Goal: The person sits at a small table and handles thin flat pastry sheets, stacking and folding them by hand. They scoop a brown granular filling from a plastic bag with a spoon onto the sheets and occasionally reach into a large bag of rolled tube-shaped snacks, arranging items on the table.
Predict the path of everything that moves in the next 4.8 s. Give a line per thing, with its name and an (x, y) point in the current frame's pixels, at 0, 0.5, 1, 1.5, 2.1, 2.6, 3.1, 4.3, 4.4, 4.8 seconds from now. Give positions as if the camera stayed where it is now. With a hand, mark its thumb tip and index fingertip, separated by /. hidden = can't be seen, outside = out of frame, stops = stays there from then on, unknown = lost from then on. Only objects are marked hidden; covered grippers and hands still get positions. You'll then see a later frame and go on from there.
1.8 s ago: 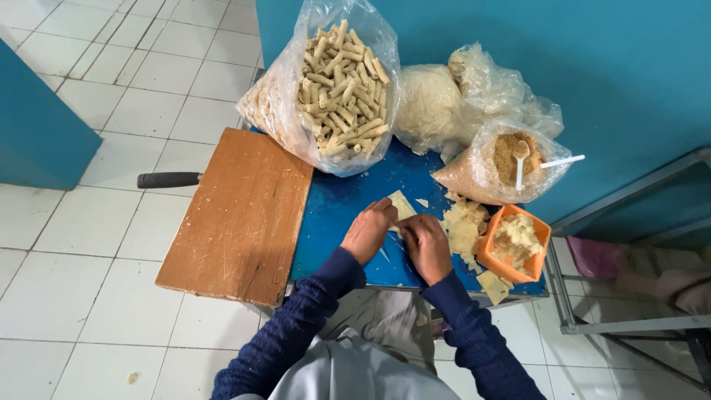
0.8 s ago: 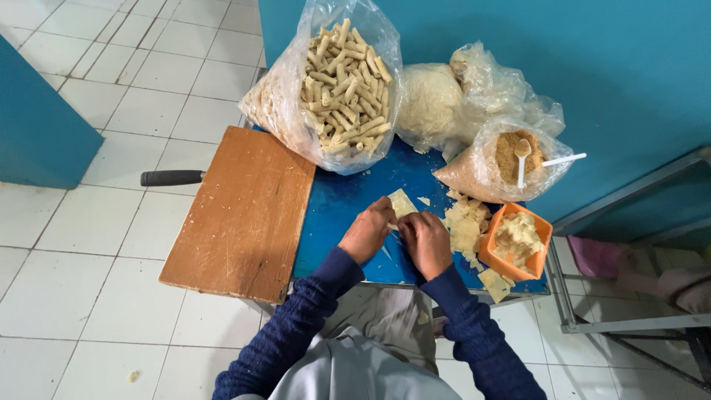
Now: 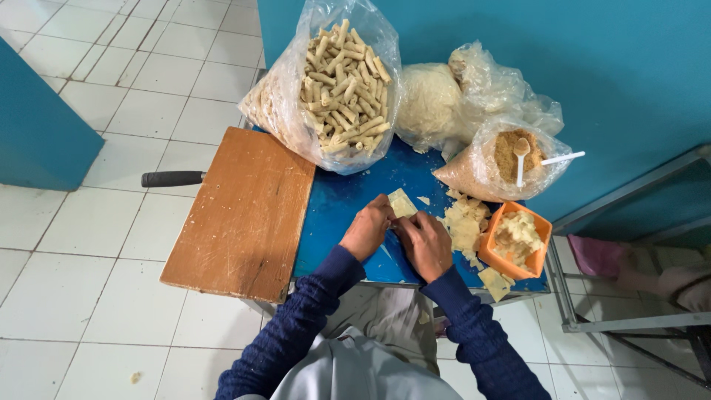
rolled pastry wrapper: (392, 222) (397, 225) (398, 226) (396, 224) (397, 222) (401, 210) (419, 199) hidden hidden hidden
white plastic spoon: (521, 160) (521, 160) (521, 160) (521, 160) (521, 160) (521, 160) (521, 160) (513, 155) (514, 156) (510, 178)
stack of thin pastry sheets: (401, 203) (401, 203) (401, 203) (401, 203) (401, 203) (401, 203) (401, 203) (401, 203) (401, 203) (406, 223)
left hand: (390, 219)/(393, 218) (390, 219)/(394, 218) (397, 221)/(394, 218) (392, 219)/(395, 216) (378, 244)/(392, 223) (391, 244)/(396, 232) (397, 247)/(401, 229) (379, 197)/(380, 188) (379, 198)/(380, 190) (390, 209)/(386, 204)
right hand: (402, 229)/(400, 222) (409, 229)/(408, 217) (400, 218)/(402, 217) (400, 221)/(403, 219) (411, 235)/(405, 216) (414, 207)/(404, 193) (418, 191)/(417, 183) (519, 161)/(523, 167) (524, 163)/(528, 168) (520, 183)/(524, 186)

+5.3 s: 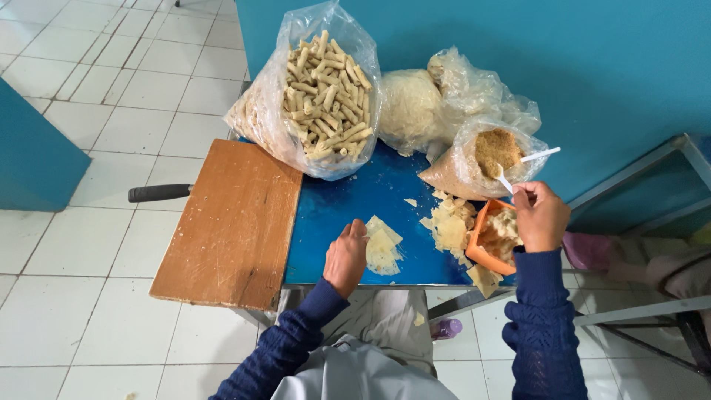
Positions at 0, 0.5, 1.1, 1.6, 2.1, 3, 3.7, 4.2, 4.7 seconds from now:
white plastic spoon: (502, 180) (498, 180) (477, 202) (390, 263) (400, 267) (497, 173) stops
left hand: (366, 237)/(361, 233) (364, 258)/(359, 235) (364, 260)/(360, 245) (360, 261)/(361, 250) (363, 257)/(362, 256) (365, 258)/(368, 258) (372, 256)/(374, 254) (377, 278)/(378, 256) (381, 281)/(380, 260)
right hand: (517, 188)/(520, 188) (514, 189)/(517, 188) (497, 213)/(492, 209) (411, 272)/(413, 269) (423, 280)/(424, 276) (409, 269)/(413, 261) (402, 269)/(398, 262) (392, 276)/(393, 262) (398, 265)/(393, 259)

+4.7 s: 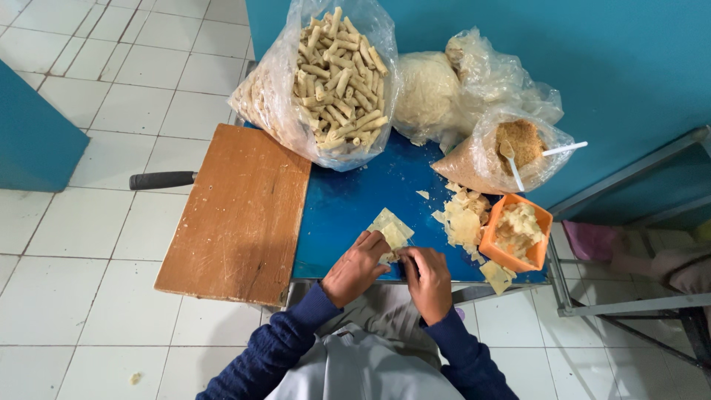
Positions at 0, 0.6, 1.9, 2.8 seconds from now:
thin pastry sheet: (391, 250) (391, 246) (393, 239) (393, 233)
left hand: (388, 272)/(388, 251) (387, 247)/(386, 245) (388, 248)/(388, 241) (386, 255)/(388, 234)
right hand: (406, 256)/(401, 251) (399, 258)/(397, 247) (396, 245)/(396, 238) (415, 246)/(395, 224)

